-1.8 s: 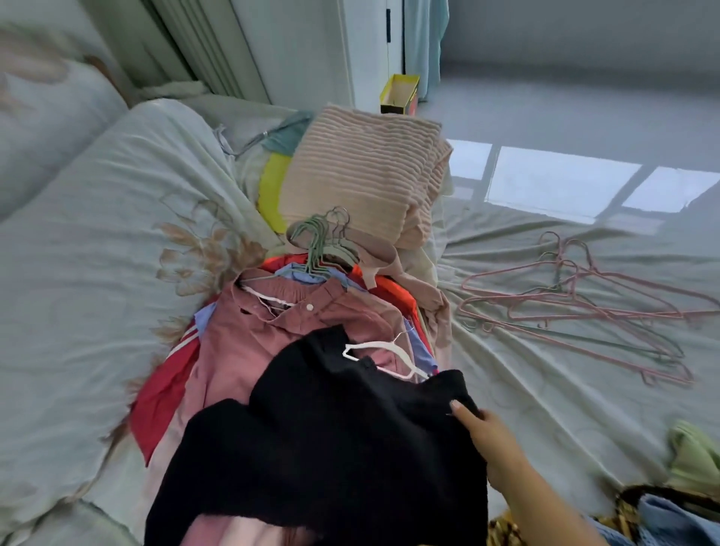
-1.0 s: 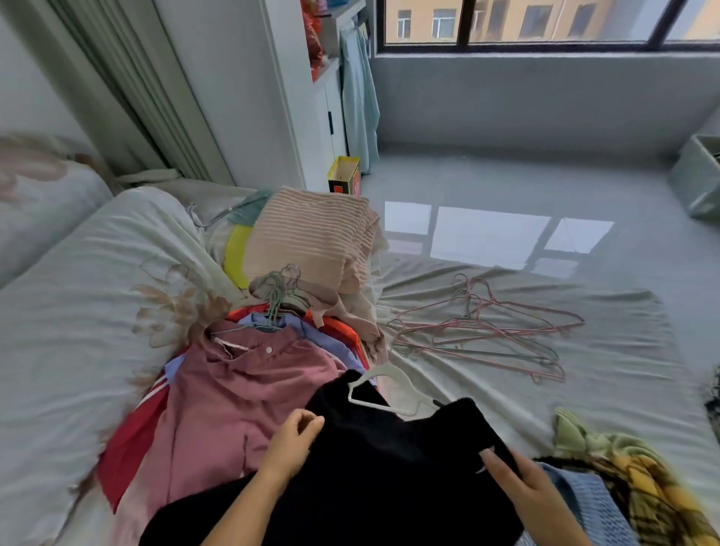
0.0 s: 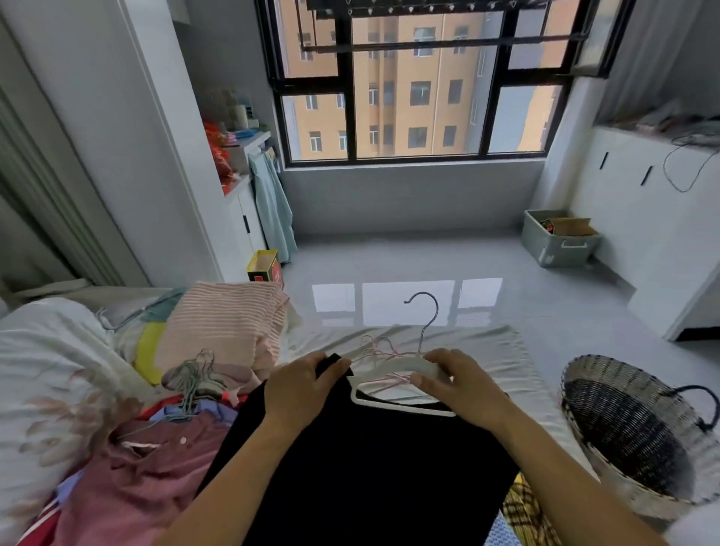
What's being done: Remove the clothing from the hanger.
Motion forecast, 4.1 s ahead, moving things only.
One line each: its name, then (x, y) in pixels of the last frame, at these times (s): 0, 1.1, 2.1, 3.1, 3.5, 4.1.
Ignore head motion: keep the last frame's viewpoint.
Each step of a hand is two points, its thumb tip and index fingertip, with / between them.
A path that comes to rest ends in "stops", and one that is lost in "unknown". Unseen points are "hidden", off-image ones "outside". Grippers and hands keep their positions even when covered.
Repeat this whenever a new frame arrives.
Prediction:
black garment: (377, 478) outside (512, 506) (478, 518) stops
white plastic hanger with black grips: (407, 377) (493, 475) outside (426, 465) (401, 440) (423, 393)
left hand: (347, 357)/(333, 371) (321, 531)/(328, 534) outside (369, 437)/(351, 398) (317, 422)/(317, 425) (320, 454)/(311, 446)
right hand: (409, 370)/(417, 363) (550, 496)/(596, 534) outside (428, 435)/(441, 458) (447, 417)/(447, 416) (474, 387)/(470, 391)

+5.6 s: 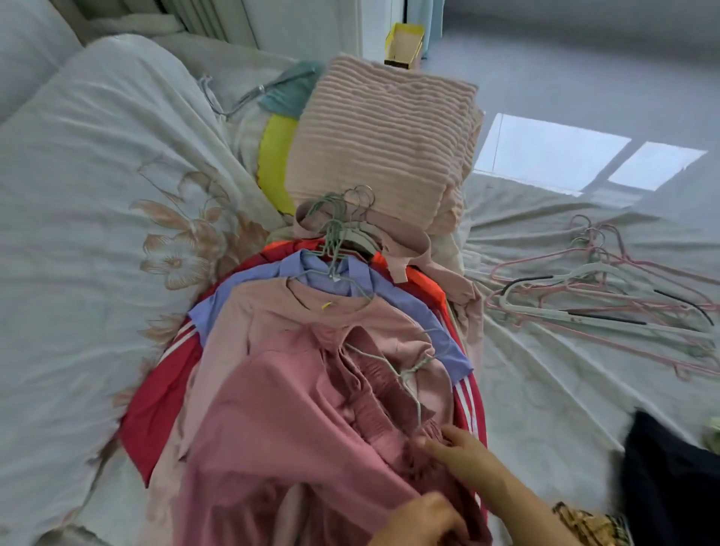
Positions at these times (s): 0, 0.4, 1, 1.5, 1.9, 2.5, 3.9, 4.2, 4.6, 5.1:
dusty pink trousers: (315, 450) (396, 459) (585, 530) outside (520, 539) (571, 530) outside outside outside outside
gray wire hanger: (396, 377) (421, 390) hidden hidden hidden outside hidden hidden hidden outside
right hand: (414, 442)/(417, 447) (525, 510)/(502, 488) outside outside outside unknown

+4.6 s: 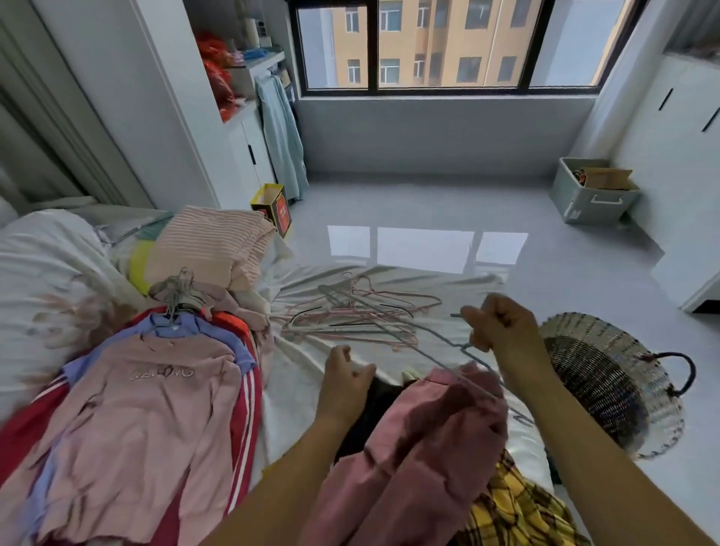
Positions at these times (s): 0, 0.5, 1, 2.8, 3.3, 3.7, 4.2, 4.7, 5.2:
gray wire hanger: (433, 343) (325, 362) (341, 328) (335, 320) hidden hidden hidden hidden hidden
light pink sweatshirt: (146, 422) (146, 422) (146, 422) hidden (392, 400) (380, 401) (392, 401) (390, 408) (389, 411)
gray wire hanger: hidden hidden hidden hidden (335, 313) (450, 327) (444, 346) (449, 362) (443, 362)
left hand: (373, 364)/(352, 349) (280, 353)/(283, 357) (281, 315)/(280, 319) unknown
right hand: (460, 310)/(496, 335) (372, 331)/(377, 336) (412, 341)/(406, 345) unknown

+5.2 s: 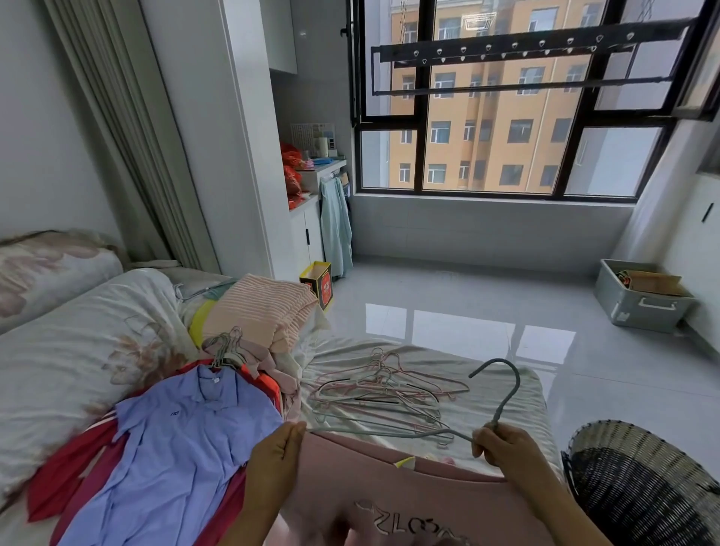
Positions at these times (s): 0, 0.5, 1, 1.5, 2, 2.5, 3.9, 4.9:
light pink sweatshirt: (405, 501) (417, 509) (410, 513) (404, 513) (398, 510) (392, 496) (440, 491) (481, 540)
gray wire hanger: (450, 431) (465, 427) (472, 428) (464, 429) (440, 425) (445, 427) (496, 348) (364, 432)
left hand: (297, 430)/(305, 432) (321, 428)/(315, 454) (336, 430)/(322, 453) (324, 421)/(320, 442) (325, 415)/(330, 429) (311, 385)/(319, 396) (429, 348)/(437, 359) (286, 399)/(281, 402)
right hand: (472, 434)/(475, 457) (492, 426)/(495, 449) (501, 424)/(512, 451) (494, 432)/(505, 448) (464, 424)/(468, 447) (468, 440)/(457, 464) (533, 365)/(526, 386) (439, 446)/(438, 448)

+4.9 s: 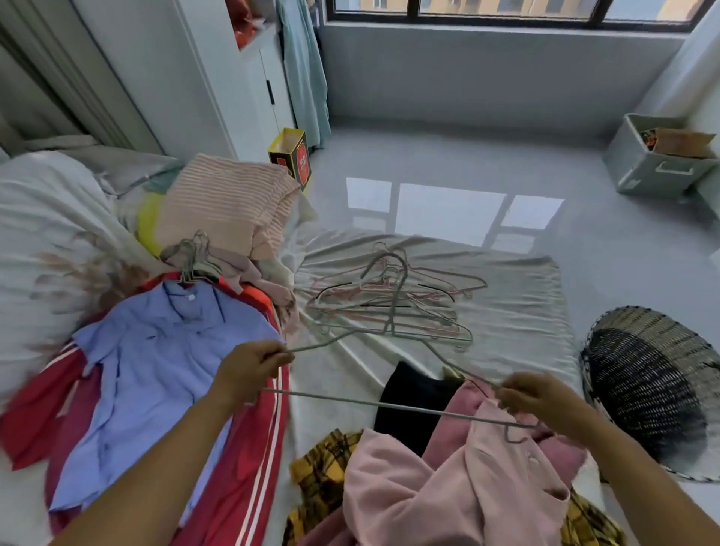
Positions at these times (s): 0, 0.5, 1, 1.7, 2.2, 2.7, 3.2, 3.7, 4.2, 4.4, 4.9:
gray wire hanger: (394, 371) (394, 300) (394, 309) stops
blue polo shirt: (163, 377) (163, 377) (170, 380) (236, 408) (312, 429) (376, 512) (428, 479) (485, 509) outside outside outside
gray-green wire hanger: (186, 276) (186, 276) (186, 276) (263, 337) (304, 376) (357, 427) (395, 341) (468, 343) (516, 383) (493, 410) outside
left hand: (292, 351)/(286, 362) (269, 356)/(264, 344) (277, 350)/(268, 341) (300, 413)/(294, 405) (326, 367)/(313, 374) (389, 479)/(372, 468) (426, 426)/(422, 442) (432, 419)/(407, 415) outside/(334, 522) outside outside
right hand: (501, 397)/(502, 402) (446, 303)/(449, 318) (450, 308)/(460, 308) (300, 375)/(298, 385) (344, 422)/(346, 436) (447, 504)/(450, 528) (478, 474)/(484, 471) (602, 483)/(585, 426) (525, 464)/(554, 530) (492, 504)/outside outside

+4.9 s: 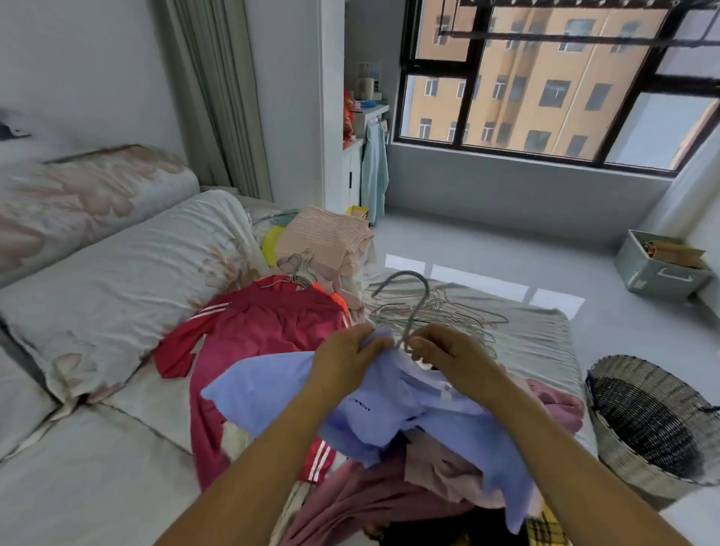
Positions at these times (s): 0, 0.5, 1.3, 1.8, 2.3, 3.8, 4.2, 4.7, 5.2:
blue polo shirt: (382, 405) (361, 409) (386, 422) (350, 430) (352, 444) (438, 394) stops
gray-green wire hanger: (405, 338) (349, 334) (360, 333) (402, 329) (515, 371) (444, 319) (440, 312) (421, 316) (421, 316)
magenta trousers: (259, 332) (259, 332) (259, 332) (259, 332) (259, 332) (259, 332) (259, 332) (259, 332) (282, 318)
red jacket with white stripes: (189, 338) (189, 338) (189, 338) (189, 338) (189, 338) (189, 338) (189, 338) (189, 338) (205, 319)
left hand: (391, 335)/(365, 352) (303, 326)/(280, 347) (340, 330)/(339, 345) (341, 312)/(355, 322) (385, 351)/(379, 355) (367, 330)/(357, 327) (340, 358)/(342, 356) (350, 359)/(345, 362) (340, 330)/(344, 333)
right hand: (407, 343)/(412, 355) (495, 375)/(475, 372) (524, 367)/(530, 375) (529, 344)/(522, 334) (699, 365)/(702, 387) (518, 338)/(511, 335) (487, 307)/(495, 308) (403, 345)/(400, 347) (349, 319)/(347, 324)

